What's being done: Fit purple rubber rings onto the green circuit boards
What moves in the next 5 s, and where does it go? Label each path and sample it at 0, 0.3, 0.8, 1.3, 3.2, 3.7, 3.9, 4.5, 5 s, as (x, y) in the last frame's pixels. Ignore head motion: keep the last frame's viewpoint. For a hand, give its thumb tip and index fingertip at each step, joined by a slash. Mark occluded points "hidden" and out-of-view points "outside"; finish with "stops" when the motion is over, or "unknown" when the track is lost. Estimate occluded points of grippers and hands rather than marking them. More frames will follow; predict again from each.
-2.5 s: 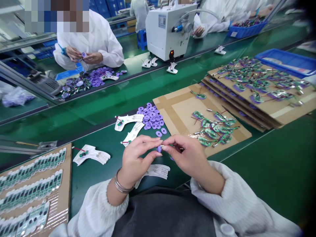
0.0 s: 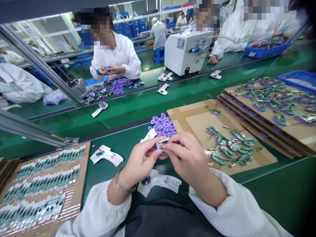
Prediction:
white plastic housing shell: (162, 143) (159, 143) (155, 135) (125, 104) (121, 93) (122, 90) stops
green circuit board with wires: (170, 143) (168, 143) (148, 129) (120, 100) hidden hidden hidden hidden hidden
green circuit board with wires: hidden hidden hidden hidden hidden hidden hidden (232, 126) (211, 141)
left hand: (162, 150)/(167, 138) (158, 146)/(162, 138) (143, 129)/(145, 126) (116, 100)/(115, 99) (123, 88)/(122, 89) (130, 87)/(128, 87) (138, 117)/(138, 111) (135, 158)/(129, 148) (171, 146)/(174, 146)
right hand: (167, 147)/(163, 149) (161, 146)/(160, 148) (164, 139)/(164, 129) (164, 138)/(163, 130) unknown

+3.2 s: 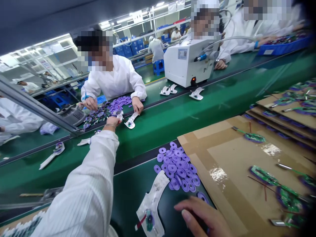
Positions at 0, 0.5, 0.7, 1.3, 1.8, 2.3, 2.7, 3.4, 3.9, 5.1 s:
white plastic housing shell: (197, 93) (197, 93) (197, 93) (197, 93) (197, 93) (197, 93) (197, 93) (197, 93) (197, 93) (155, 178)
purple rubber ring: hidden hidden (196, 205) (196, 205) (197, 209) outside outside outside (204, 226) (143, 208)
green circuit board with wires: hidden hidden hidden (304, 171) outside hidden hidden outside (236, 234) (163, 220)
left hand: (120, 112)/(120, 113) (127, 113)/(125, 112) (136, 168)/(137, 151) outside/(127, 212) (197, 220)/(203, 217) outside unknown

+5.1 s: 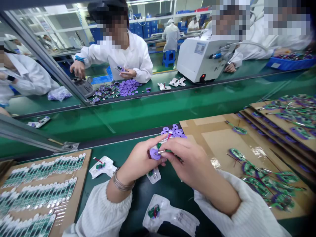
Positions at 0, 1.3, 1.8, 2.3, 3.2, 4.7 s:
white plastic housing shell: (163, 140) (163, 155) (167, 159) (167, 157) (168, 156) (161, 145)
purple rubber ring: (155, 153) (154, 145) (161, 149) (160, 142) (159, 142) (158, 148)
green circuit board with wires: (172, 154) (179, 148) (177, 151) (176, 150) (174, 148) (172, 151)
left hand: (166, 160)/(169, 134) (155, 140)/(165, 137) (162, 146)/(165, 142) (158, 143)/(158, 138) (160, 149)/(159, 137) (159, 152)/(161, 137)
right hand: (167, 152)/(161, 153) (171, 147)/(168, 147) (169, 148)/(163, 148) (168, 145)/(164, 146) (167, 144)/(164, 144) (164, 147)/(161, 148)

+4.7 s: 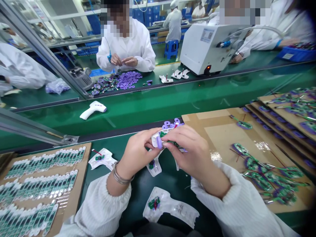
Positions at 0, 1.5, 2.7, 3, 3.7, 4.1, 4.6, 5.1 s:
white plastic housing shell: (163, 139) (167, 138) (157, 94) (145, 87) (137, 86) stops
purple rubber ring: (159, 142) (144, 133) (141, 91) (135, 86) hidden hidden hidden hidden
green circuit board with wires: (175, 145) (179, 141) (155, 87) (143, 83) hidden hidden hidden hidden
green circuit board with wires: hidden hidden hidden hidden hidden hidden (244, 174) (281, 206)
left hand: (160, 146)/(163, 130) (154, 133)/(153, 125) (132, 123)/(138, 124) (139, 125)/(144, 127) (143, 126)/(146, 127) (147, 134)/(149, 132) (152, 149)/(153, 146) (194, 180)/(197, 181)
right hand: (166, 141)/(163, 141) (162, 144)/(167, 124) (161, 97)/(165, 102) (142, 88)/(143, 90) (171, 99)/(165, 96) (266, 190)/(258, 188) (243, 177)/(234, 172) (287, 188)/(271, 177)

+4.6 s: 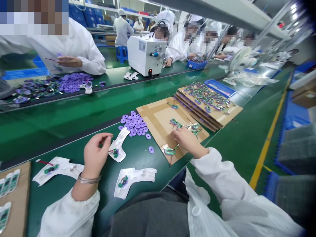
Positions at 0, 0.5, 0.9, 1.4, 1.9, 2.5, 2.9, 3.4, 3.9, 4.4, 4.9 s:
white plastic housing shell: (118, 145) (118, 145) (118, 145) (118, 145) (118, 145) (120, 142) (116, 149) (121, 137) (132, 143) (132, 142) (132, 139)
purple rubber ring: (151, 149) (150, 151) (141, 141) (142, 142) (142, 146) (146, 142) (147, 143) (143, 149) (126, 153) (125, 150) (122, 144)
green circuit board with wires: (176, 135) (179, 137) (154, 147) (155, 147) (155, 150) (153, 145) (154, 146) (153, 152) (139, 151) (138, 146) (137, 141)
left hand: (111, 138)/(112, 137) (150, 151)/(152, 151) (142, 142)/(145, 136) (144, 146)/(145, 136) (145, 149)/(147, 141) (125, 150)/(112, 145) (109, 154)/(103, 136) (116, 139)/(110, 128) (136, 154)/(136, 137) (130, 151)/(136, 136) (130, 144)/(133, 133)
right hand: (176, 137)/(172, 136) (178, 127)/(175, 126) (146, 148)/(143, 145) (148, 146)/(145, 145) (147, 148)/(145, 149) (148, 146)/(147, 143) (149, 146)/(148, 143) (146, 150)/(145, 150) (134, 151)/(127, 152) (135, 149)/(127, 150) (136, 146)/(131, 146)

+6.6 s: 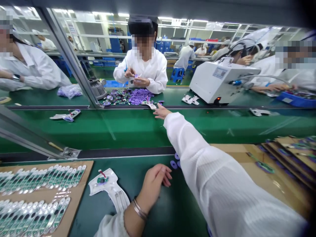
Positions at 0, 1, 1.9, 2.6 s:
white plastic housing shell: (150, 105) (159, 109) hidden hidden
white plastic housing shell: (110, 186) (115, 185) (135, 193) (135, 193)
purple rubber ring: hidden hidden (186, 181) (195, 181)
green circuit board with wires: hidden (283, 212) (256, 207) (211, 194)
left hand: (165, 165)/(171, 172) (113, 190)/(113, 180) (187, 185)/(192, 186) (195, 184)/(190, 178)
right hand: (151, 107)/(151, 106) (283, 223)/(275, 221) (241, 200)/(230, 186) (200, 189)/(197, 186)

